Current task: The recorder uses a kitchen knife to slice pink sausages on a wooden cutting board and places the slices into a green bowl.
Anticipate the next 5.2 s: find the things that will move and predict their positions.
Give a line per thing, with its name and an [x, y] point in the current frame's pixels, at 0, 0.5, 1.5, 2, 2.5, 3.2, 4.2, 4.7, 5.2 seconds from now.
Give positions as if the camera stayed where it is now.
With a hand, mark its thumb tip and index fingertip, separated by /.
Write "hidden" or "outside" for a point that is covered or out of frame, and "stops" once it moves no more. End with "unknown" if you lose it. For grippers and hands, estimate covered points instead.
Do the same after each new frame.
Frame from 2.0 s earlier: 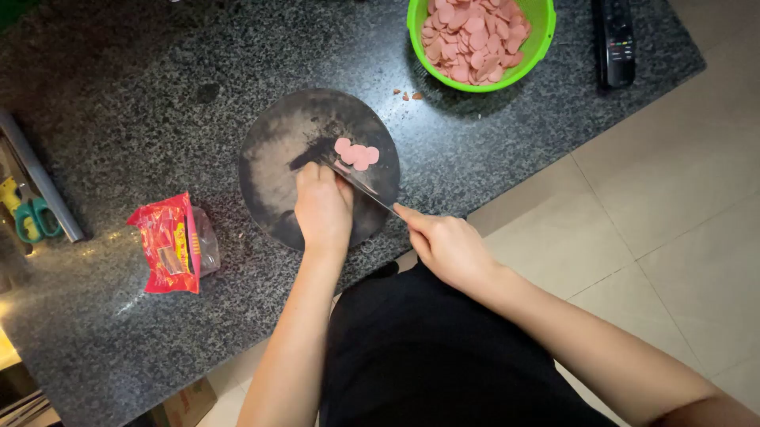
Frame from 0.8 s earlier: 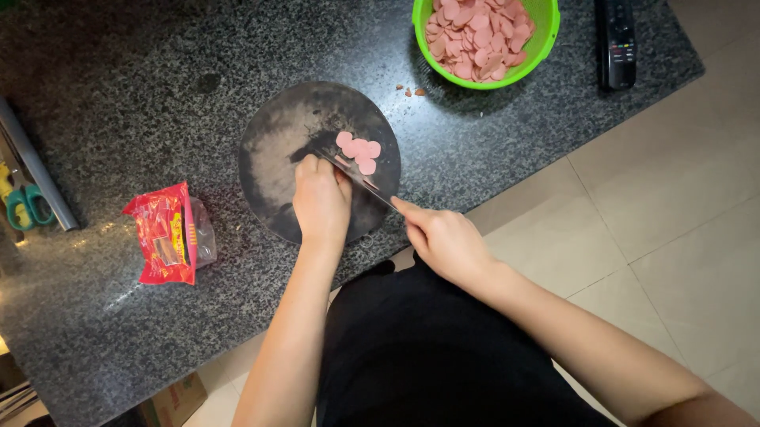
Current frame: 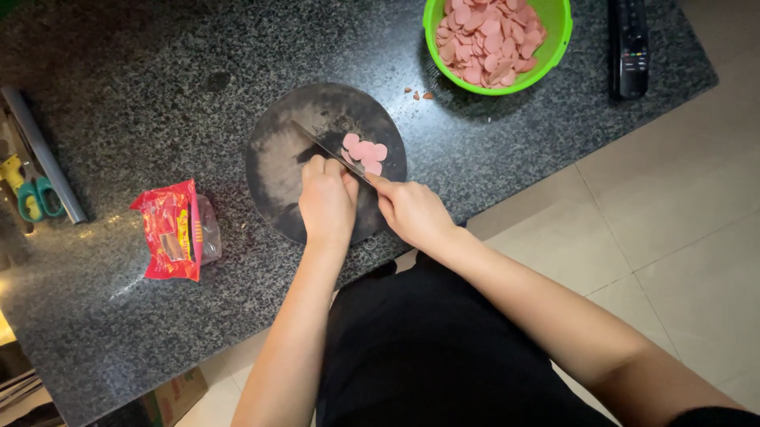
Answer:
kitchen knife: [338, 158] [368, 172] [334, 156] [371, 182] [372, 189] [347, 163] [372, 191] [369, 188] [341, 162]
right hand: [380, 196]/[366, 174] [413, 215]/[399, 190] [378, 196]/[361, 170] [412, 222]/[398, 198] [418, 232]/[402, 205] [392, 204]/[375, 178] [420, 234]/[404, 208] [416, 230]/[400, 204] [384, 204]/[370, 179]

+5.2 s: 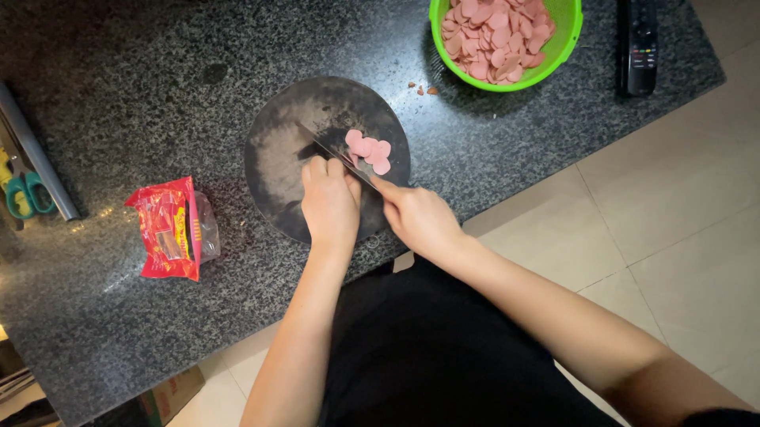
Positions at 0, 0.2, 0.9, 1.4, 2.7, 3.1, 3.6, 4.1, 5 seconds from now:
kitchen knife: [343, 159] [335, 153] [374, 189] [351, 170] [354, 174] [336, 159] [376, 194] [346, 168] [370, 192]
right hand: [387, 202]/[372, 177] [381, 194]/[365, 169] [423, 234]/[407, 207] [398, 214]/[384, 189] [399, 216]/[386, 193] [383, 199]/[369, 176] [424, 238]/[408, 211] [390, 209]/[375, 185] [417, 234]/[401, 206]

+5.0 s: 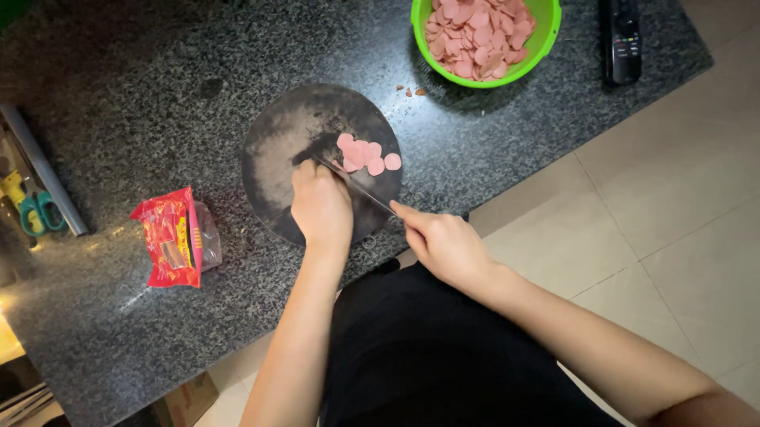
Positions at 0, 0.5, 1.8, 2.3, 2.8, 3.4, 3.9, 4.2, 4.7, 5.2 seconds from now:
kitchen knife: [361, 190] [366, 190] [365, 192] [343, 173] [335, 163] [367, 191] [327, 160] [340, 168] [368, 196] [340, 172]
right hand: [409, 228]/[392, 202] [415, 229]/[399, 205] [414, 230]/[398, 205] [392, 213]/[376, 190] [381, 201]/[365, 178] [414, 230]/[397, 206] [372, 196]/[357, 176] [386, 206]/[371, 186] [415, 234]/[400, 211] [386, 209]/[371, 188]

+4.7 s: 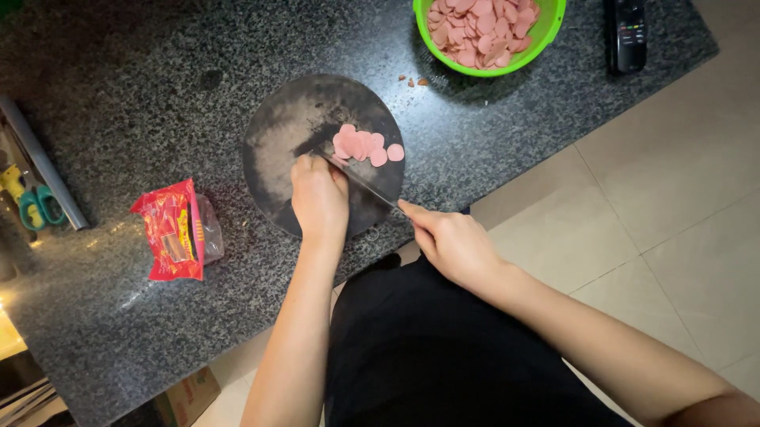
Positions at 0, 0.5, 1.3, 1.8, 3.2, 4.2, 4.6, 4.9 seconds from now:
kitchen knife: [368, 187] [340, 164] [372, 189] [337, 162] [330, 158] [366, 187] [329, 157] [340, 164]
right hand: [416, 226]/[401, 203] [387, 201]/[372, 179] [420, 228]/[404, 204] [384, 200]/[369, 179] [377, 195]/[361, 174] [414, 224]/[398, 201] [373, 194]/[359, 174] [385, 202]/[370, 180]

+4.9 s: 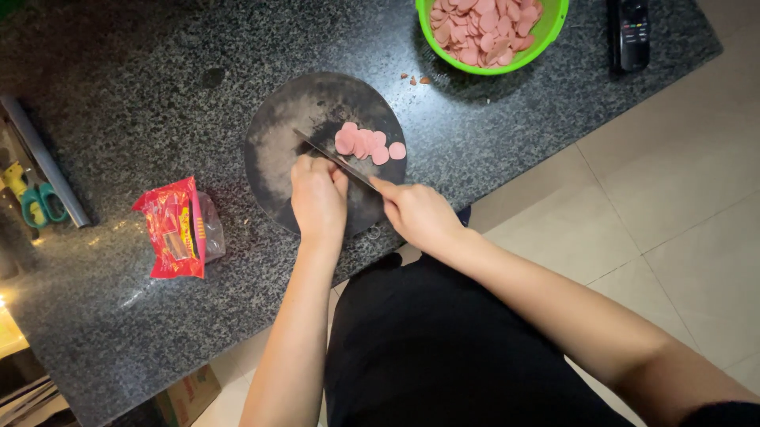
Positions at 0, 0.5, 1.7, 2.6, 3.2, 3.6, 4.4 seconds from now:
kitchen knife: [342, 163] [368, 187] [366, 186] [351, 165] [359, 183] [326, 158] [368, 191]
right hand: [387, 201]/[372, 179] [417, 227]/[400, 204] [414, 226]/[399, 202] [395, 203]/[380, 180] [406, 220]/[390, 197] [372, 194]/[356, 172] [416, 230]/[401, 206]

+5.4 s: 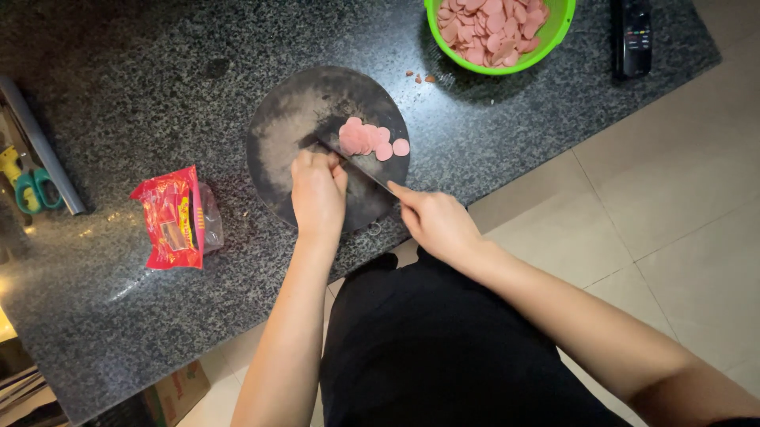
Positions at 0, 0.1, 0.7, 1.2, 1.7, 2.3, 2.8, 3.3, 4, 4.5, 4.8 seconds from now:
kitchen knife: [360, 168] [366, 176] [352, 171] [333, 153] [369, 185] [327, 152] [362, 166] [363, 181] [337, 157] [370, 184] [358, 178]
right hand: [405, 208]/[390, 183] [411, 215]/[396, 188] [399, 210]/[383, 187] [380, 192]/[364, 169] [418, 225]/[400, 200] [372, 190]/[356, 168] [406, 207]/[392, 182] [412, 219]/[397, 194] [382, 192]/[365, 171] [420, 226]/[403, 201] [406, 218]/[390, 194]

